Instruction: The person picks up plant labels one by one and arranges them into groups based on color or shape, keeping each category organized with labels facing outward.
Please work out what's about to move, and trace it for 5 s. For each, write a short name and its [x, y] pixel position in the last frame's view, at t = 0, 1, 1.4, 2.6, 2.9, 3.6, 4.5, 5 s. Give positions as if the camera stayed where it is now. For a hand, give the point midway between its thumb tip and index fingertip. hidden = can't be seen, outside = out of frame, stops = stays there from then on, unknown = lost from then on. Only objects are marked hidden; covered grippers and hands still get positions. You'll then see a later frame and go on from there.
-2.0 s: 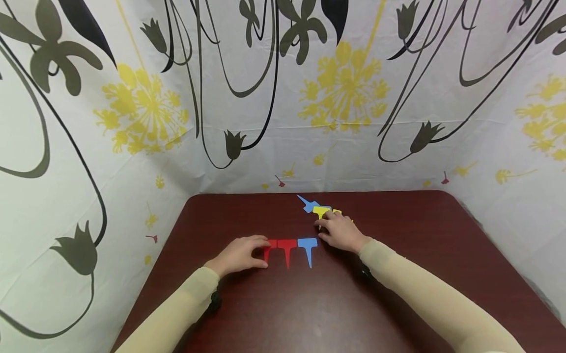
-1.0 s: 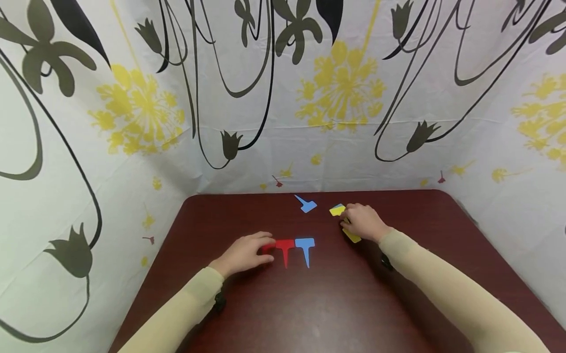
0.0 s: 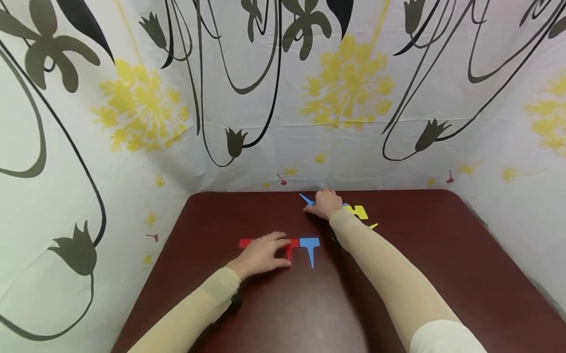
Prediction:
blue T-shaped plant label: [310, 203] [317, 207] [317, 208] [323, 219] [324, 223] [325, 232] [329, 244] [330, 247]
right hand: [316, 208] [322, 207] [328, 211] [332, 215] [333, 220] [334, 228] [337, 239] [337, 242]

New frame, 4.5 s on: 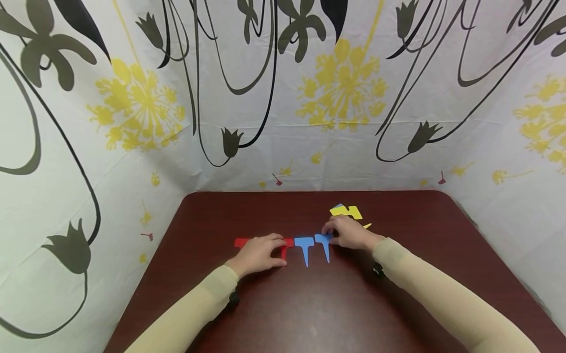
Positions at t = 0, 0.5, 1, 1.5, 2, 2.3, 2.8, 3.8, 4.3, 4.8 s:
blue T-shaped plant label: [339, 206] [339, 206] [339, 206] [339, 206] [337, 210] [337, 210] [351, 214] [340, 213] [337, 211] [331, 217]
yellow T-shaped plant label: [355, 212] [355, 212] [354, 214] [354, 217] [354, 220] [355, 220] [377, 224] stops
yellow T-shaped plant label: [340, 211] [340, 211] [340, 211] [340, 211] [341, 218] [340, 219] [365, 224] [360, 229] [360, 229] hidden
right hand: [331, 238] [331, 241] [338, 223] [347, 204] [346, 211] [345, 210] [363, 211] [354, 219] [348, 211] [340, 223]

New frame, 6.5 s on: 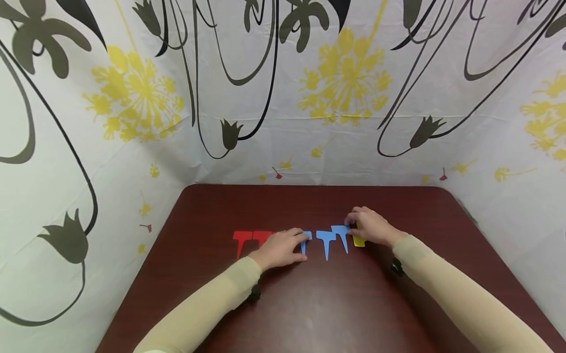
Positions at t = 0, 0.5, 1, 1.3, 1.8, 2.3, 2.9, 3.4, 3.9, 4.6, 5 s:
right hand: [351, 231] [346, 229] [355, 233] [355, 236] [353, 234] [334, 236] [354, 234] [352, 236] [351, 235] [361, 234] [362, 239]

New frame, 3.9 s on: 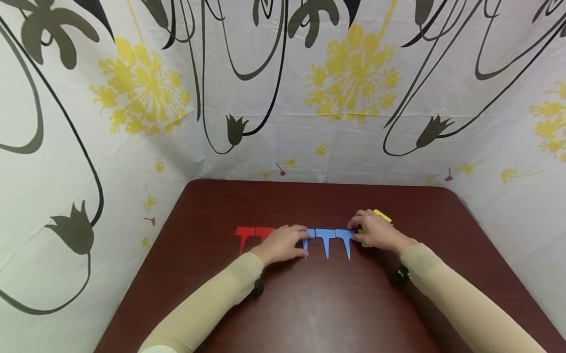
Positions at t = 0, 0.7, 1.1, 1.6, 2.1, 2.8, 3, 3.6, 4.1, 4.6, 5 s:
yellow T-shaped plant label: [364, 236] [367, 237] [367, 237] [366, 235] [374, 243] [372, 239] [370, 240] [378, 232] [371, 241] stops
left hand: [315, 246] [327, 245] [332, 246] stops
right hand: [355, 234] [366, 233] [366, 238] [367, 236] [372, 238] [387, 253] [382, 251] [390, 244] [380, 237] [378, 241] [383, 242]

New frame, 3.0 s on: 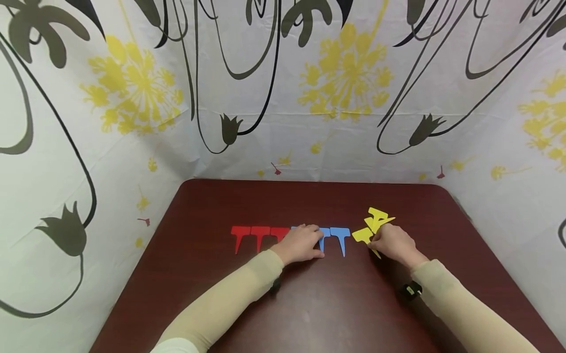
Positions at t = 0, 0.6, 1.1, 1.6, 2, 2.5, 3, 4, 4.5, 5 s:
right hand: [376, 248] [384, 241] [374, 234] [372, 238] [377, 239] [373, 239] [370, 237] [369, 234] [386, 219] [386, 223]

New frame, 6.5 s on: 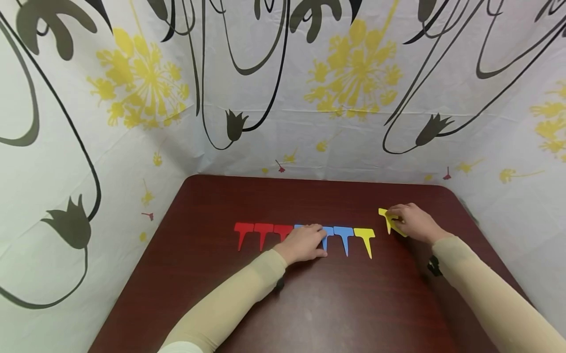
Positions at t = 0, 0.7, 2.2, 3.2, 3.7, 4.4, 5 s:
yellow T-shaped plant label: [386, 216] [385, 217] [385, 218] [384, 225] [384, 230] [384, 234] [385, 235]
right hand: [395, 218] [402, 225] [396, 223] [393, 230] [393, 236] [393, 240] [393, 241]

